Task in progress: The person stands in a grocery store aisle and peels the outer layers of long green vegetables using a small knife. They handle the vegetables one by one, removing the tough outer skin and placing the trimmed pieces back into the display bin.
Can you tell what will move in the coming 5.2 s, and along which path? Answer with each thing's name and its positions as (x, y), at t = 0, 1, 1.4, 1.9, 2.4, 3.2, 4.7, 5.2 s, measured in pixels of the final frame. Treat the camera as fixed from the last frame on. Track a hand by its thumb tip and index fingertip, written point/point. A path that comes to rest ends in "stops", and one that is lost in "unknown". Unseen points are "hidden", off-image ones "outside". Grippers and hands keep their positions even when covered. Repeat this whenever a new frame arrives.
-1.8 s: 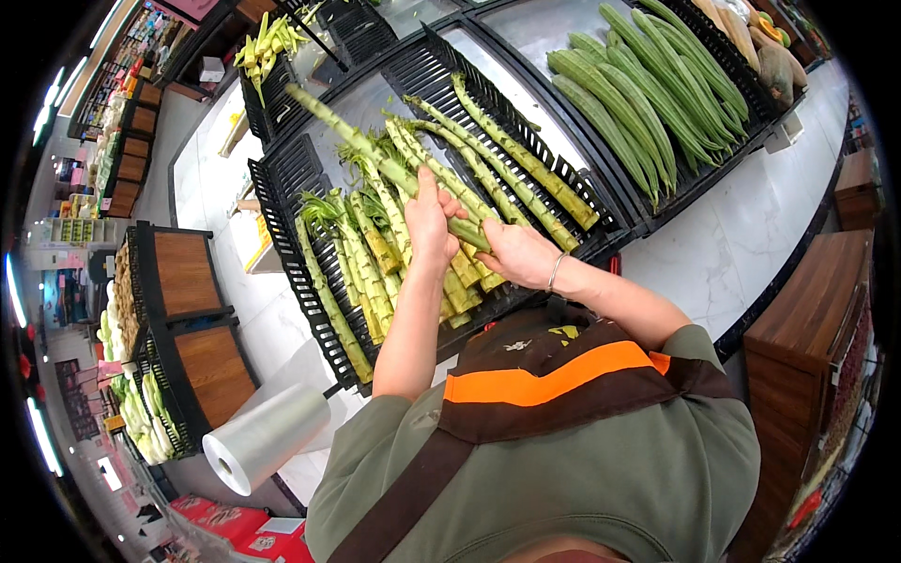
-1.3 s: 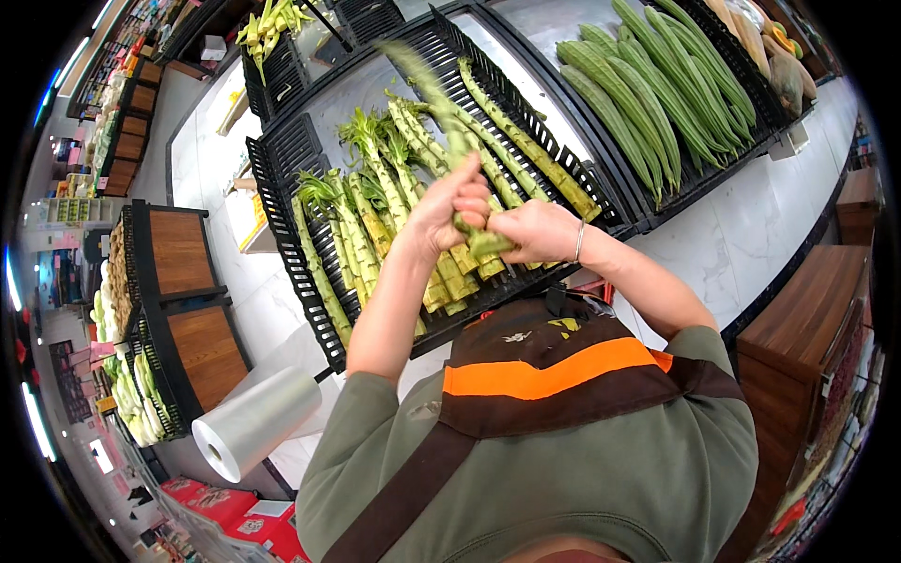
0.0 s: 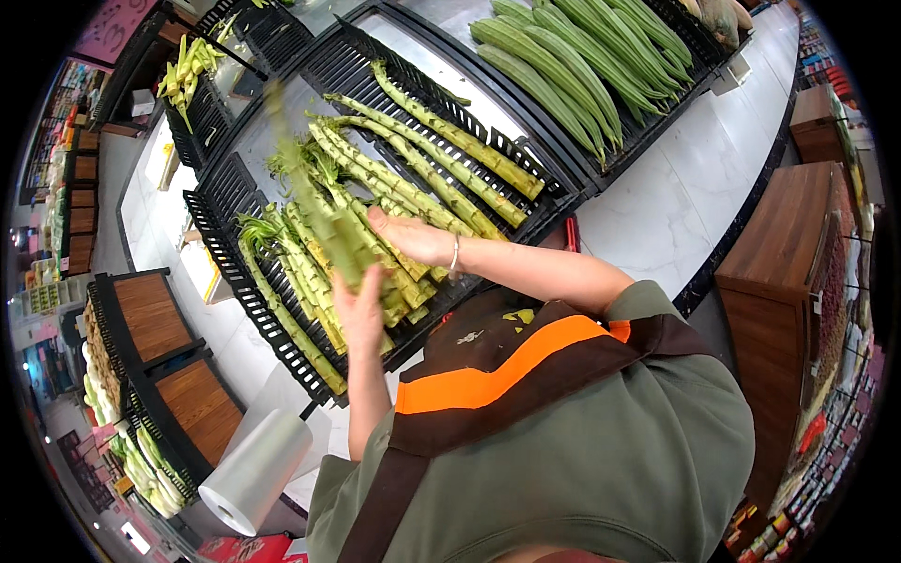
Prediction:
long green celtuce stalk: (318, 208) (243, 336) hidden hidden hidden hidden hidden hidden
thick celtuce stalk with leafy tip: (453, 135) (453, 135) (443, 123) (392, 161) (375, 171) (335, 138) (453, 406) (464, 429)
left hand: (367, 267)/(357, 256) (270, 355)/(260, 366) (217, 315)/(205, 326) (383, 142)/(400, 148) (342, 136)/(367, 144) (335, 145)/(371, 127) (495, 352)/(465, 328) (462, 413)/(444, 415)
right hand: (375, 211)/(384, 235) (506, 189)/(518, 166) (505, 190)/(515, 172) (465, 227)/(468, 208) (428, 175)/(410, 196) (446, 230)/(445, 191) (515, 306)/(478, 285) (516, 331)/(518, 316)

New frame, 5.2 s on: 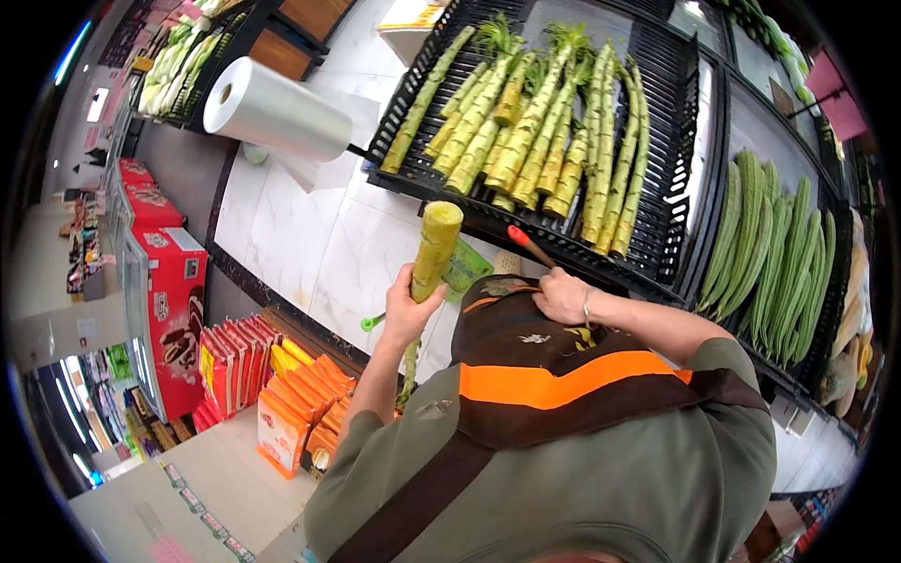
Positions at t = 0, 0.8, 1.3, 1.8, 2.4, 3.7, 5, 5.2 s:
thick celtuce stalk with leafy tip: (421, 298) (423, 287) (414, 291) (417, 282) (438, 264) (456, 250) (450, 261) (454, 267)
small folding knife: hidden hidden hidden hidden (526, 248) (500, 161) (488, 222) (492, 228)
left hand: (441, 287)/(429, 271) (438, 283)/(425, 270) (432, 284)/(421, 270) (435, 273)/(425, 263) (462, 261)/(454, 247) (469, 247)/(467, 248) (474, 249)/(462, 235) (474, 262)/(468, 244)
right hand: (540, 297)/(549, 295) (550, 301)/(548, 302) (535, 304)/(531, 303) (543, 294)/(536, 287) (535, 226)/(527, 229) (520, 186)/(518, 173) (505, 234)/(508, 223) (506, 238)/(510, 230)

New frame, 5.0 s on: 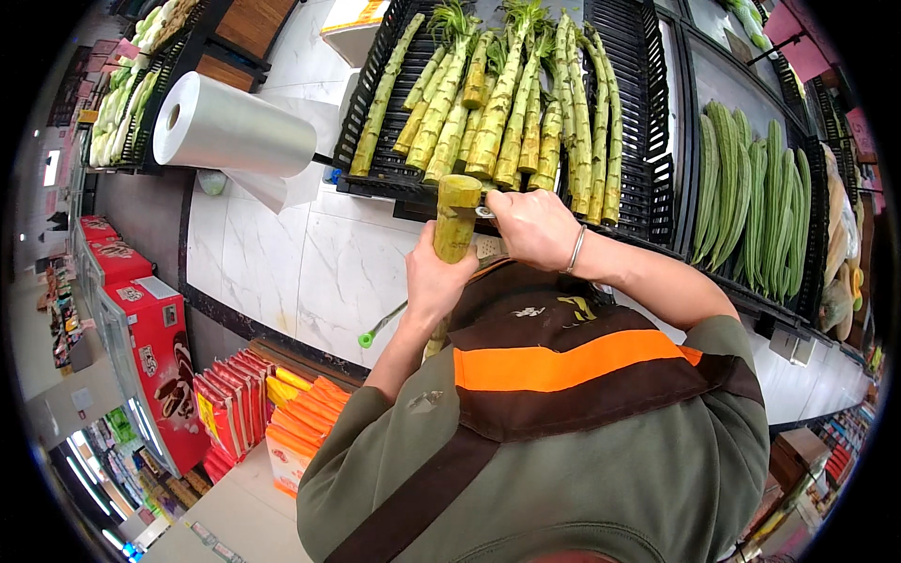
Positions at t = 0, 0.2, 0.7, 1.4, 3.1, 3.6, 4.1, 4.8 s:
thick celtuce stalk with leafy tip: (448, 260) (454, 266) (450, 254) (490, 252) (332, 241) outside (674, 133) (657, 105)
small folding knife: (483, 213) (487, 218) (537, 159) (493, 161) (523, 124) (609, 247) (636, 271) (652, 259)
left hand: (471, 244)/(456, 231) (474, 257)/(462, 239) (472, 252)/(464, 234) (506, 257)/(499, 237) (334, 223)/(302, 203) unknown
right hand: (503, 223)/(504, 211) (504, 227)/(505, 217) (532, 165)/(537, 171) (478, 184)/(487, 186) (518, 97)/(495, 124) (616, 238)/(595, 240) (656, 271)/(637, 265) (666, 257)/(645, 253)

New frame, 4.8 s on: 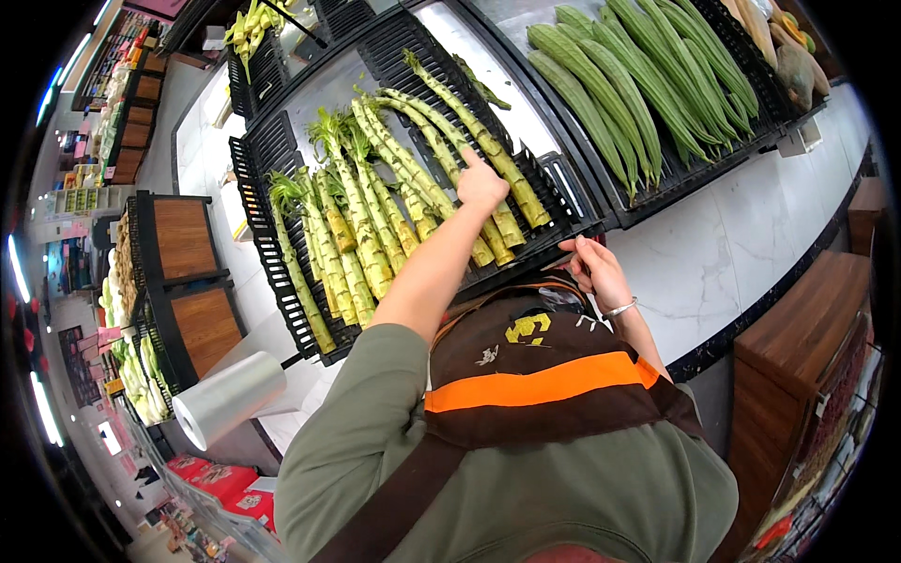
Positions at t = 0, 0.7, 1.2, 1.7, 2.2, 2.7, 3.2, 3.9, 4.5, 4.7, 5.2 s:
slender celtuce stalk: (463, 152) (424, 140) (379, 132) (331, 196) (339, 194) (206, 264) (148, 367) (284, 270) hidden hidden hidden
small folding knife: (572, 251) (517, 198) (477, 178) (438, 220) (479, 237) hidden hidden (396, 236) (513, 232) (531, 245) (508, 199)
left hand: (502, 184)/(463, 154) (414, 111)/(421, 116) (419, 133)/(410, 129) (336, 148)/(349, 168) (355, 159)/(370, 179) (265, 245)/(299, 242) (166, 351)/(179, 341) (343, 286)/(328, 280) (267, 270)/(248, 269) (371, 230)/(373, 227) (481, 221)/(447, 223)
right hand: (582, 238)/(563, 250) (499, 151)/(497, 179) (445, 206)/(453, 190) (457, 238)/(453, 220) (469, 264)/(445, 233) (446, 261)/(424, 238) (506, 249)/(496, 222) (375, 256)/(392, 255) (494, 197)/(481, 222) (520, 207)/(499, 235) (491, 218)/(511, 208)

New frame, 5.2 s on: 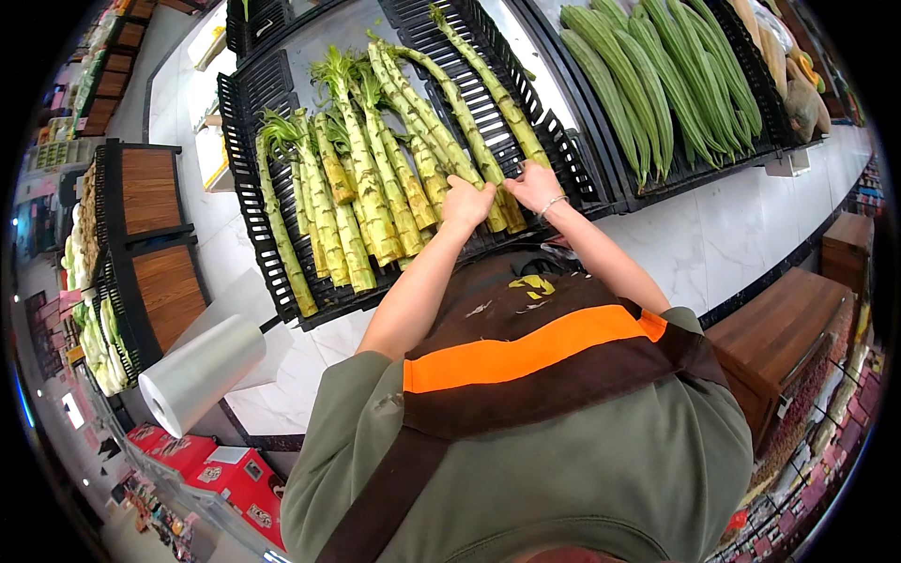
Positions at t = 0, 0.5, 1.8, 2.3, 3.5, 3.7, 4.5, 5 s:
curved celtuce stalk: (469, 129) (480, 127) (482, 109) (477, 108) (494, 269) (481, 287) (401, 332) (442, 340)
small folding knife: (521, 167) (523, 155) hidden (550, 138) (596, 142) (531, 135) (456, 145) (412, 153)
left hand: (492, 185)/(453, 183) (488, 190)/(454, 190) (485, 172)/(462, 141) (491, 147)/(508, 122) (530, 148)/(496, 128) (491, 181)/(460, 171) (411, 238)/(391, 232) (451, 253)/(427, 246)
right hand: (503, 184)/(522, 177) (503, 172)/(511, 165) (507, 126)/(499, 137) (550, 121)/(528, 141) (599, 160)/(589, 133) (541, 156)/(544, 140) (495, 140)/(502, 141) (397, 187)/(406, 183)

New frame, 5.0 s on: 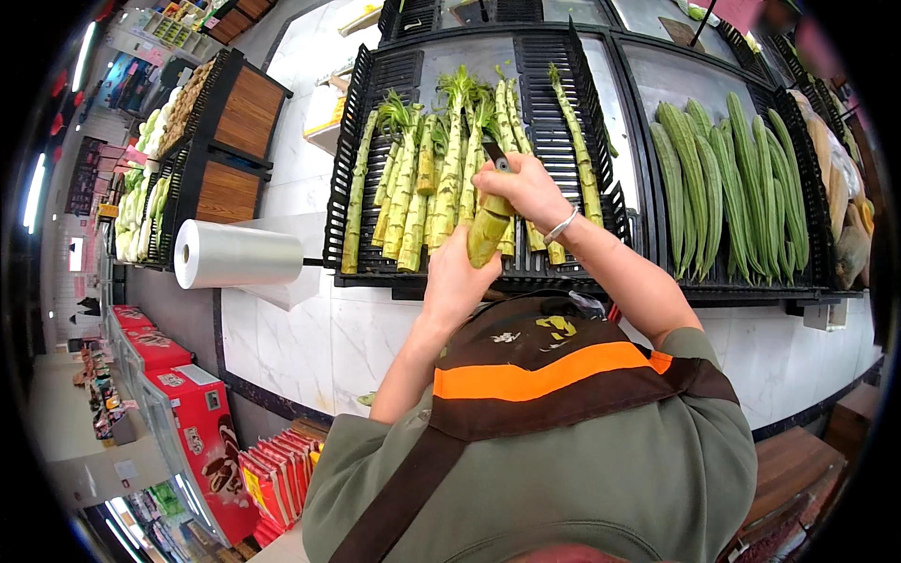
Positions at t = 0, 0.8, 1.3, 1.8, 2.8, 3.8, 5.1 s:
curved celtuce stalk: (469, 267) (452, 294) (423, 303) (280, 403) hidden hidden hidden
pale straight celtuce stalk: (524, 145) (524, 145) (524, 145) (524, 145) (524, 145) (529, 168) (544, 141)
small folding knife: (498, 159) (487, 176) (450, 183) (339, 121) (459, 147) hidden hidden
left hand: (496, 251)/(479, 239) (482, 269)/(462, 257) (457, 275)/(433, 267) (243, 369)/(241, 378) (303, 275)/(312, 273) (463, 271)/(469, 276) (512, 186)/(522, 189)
right hand: (477, 178)/(485, 181) (455, 210)/(476, 190) (417, 210)/(432, 189) (311, 140)/(336, 138) (448, 128)/(448, 144) (554, 233)/(573, 229) (548, 164)/(543, 177)

